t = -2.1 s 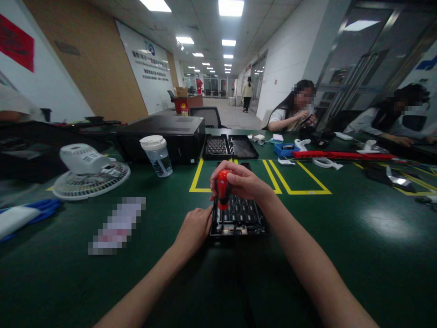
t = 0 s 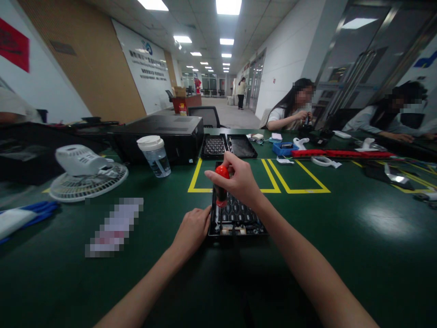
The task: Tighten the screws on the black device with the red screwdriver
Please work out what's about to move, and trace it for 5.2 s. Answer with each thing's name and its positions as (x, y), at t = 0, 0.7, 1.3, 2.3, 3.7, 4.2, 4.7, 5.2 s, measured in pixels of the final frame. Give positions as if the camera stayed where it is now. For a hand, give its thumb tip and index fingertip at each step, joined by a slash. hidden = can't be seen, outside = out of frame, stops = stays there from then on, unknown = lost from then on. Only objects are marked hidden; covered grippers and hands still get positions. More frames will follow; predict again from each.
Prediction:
right hand: (209, 173)/(226, 174) (207, 171)/(226, 176) (206, 172)/(221, 176) (215, 173)/(198, 182) (215, 172)/(214, 180) (212, 171)/(214, 177) (212, 168)/(216, 179) (211, 167)/(220, 178)

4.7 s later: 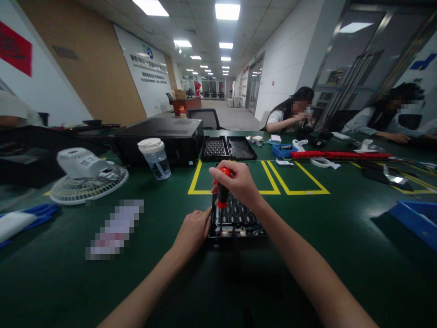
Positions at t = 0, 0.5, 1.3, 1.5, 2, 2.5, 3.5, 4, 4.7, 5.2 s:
right hand: (212, 171)/(216, 181) (211, 169)/(220, 180) (217, 171)/(220, 182) (219, 172)/(219, 182) (212, 179)/(218, 181) (221, 176)/(209, 184) (212, 180)/(209, 188) (210, 178)/(210, 185) (212, 173)/(225, 184) (211, 172)/(225, 182)

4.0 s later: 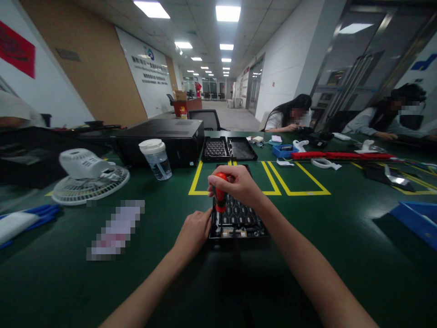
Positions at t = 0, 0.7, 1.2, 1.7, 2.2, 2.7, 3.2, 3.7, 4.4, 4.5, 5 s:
right hand: (211, 179)/(211, 186) (213, 173)/(226, 185) (212, 173)/(226, 183) (207, 174)/(223, 182) (222, 169)/(222, 180) (215, 172)/(218, 180) (225, 169)/(211, 179) (224, 172)/(219, 182) (219, 174)/(217, 183) (217, 175)/(217, 184) (216, 172)/(219, 183)

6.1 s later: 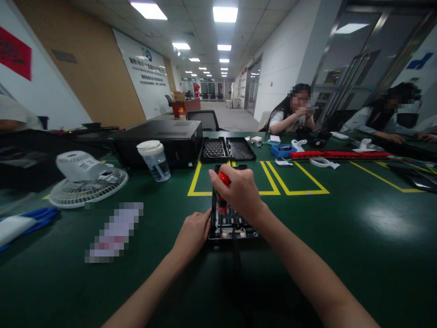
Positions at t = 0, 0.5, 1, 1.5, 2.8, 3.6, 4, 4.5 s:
right hand: (210, 173)/(221, 183) (211, 171)/(218, 180) (212, 173)/(220, 182) (225, 167)/(209, 176) (212, 182)/(210, 190) (212, 174)/(223, 187) (209, 175)/(224, 185) (207, 177)/(225, 185)

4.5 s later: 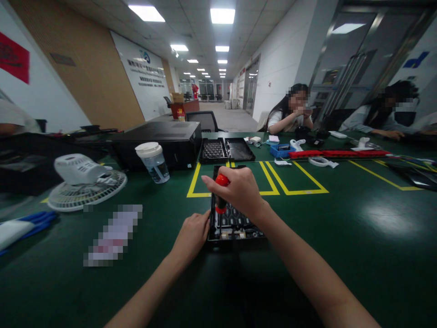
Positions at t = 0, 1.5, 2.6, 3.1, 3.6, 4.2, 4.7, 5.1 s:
right hand: (204, 179)/(223, 186) (210, 177)/(216, 189) (222, 175)/(212, 186) (223, 175)/(212, 182) (222, 177)/(211, 181) (223, 180)/(216, 179) (221, 181)/(220, 180) (216, 183)/(220, 182)

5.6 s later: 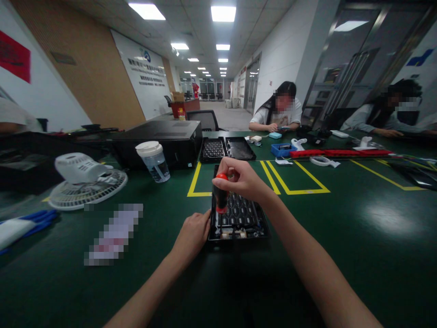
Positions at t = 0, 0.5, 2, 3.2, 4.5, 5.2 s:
right hand: (214, 182)/(224, 181) (212, 178)/(229, 179) (212, 173)/(223, 175) (218, 172)/(211, 189) (222, 177)/(212, 180) (219, 181)/(215, 179)

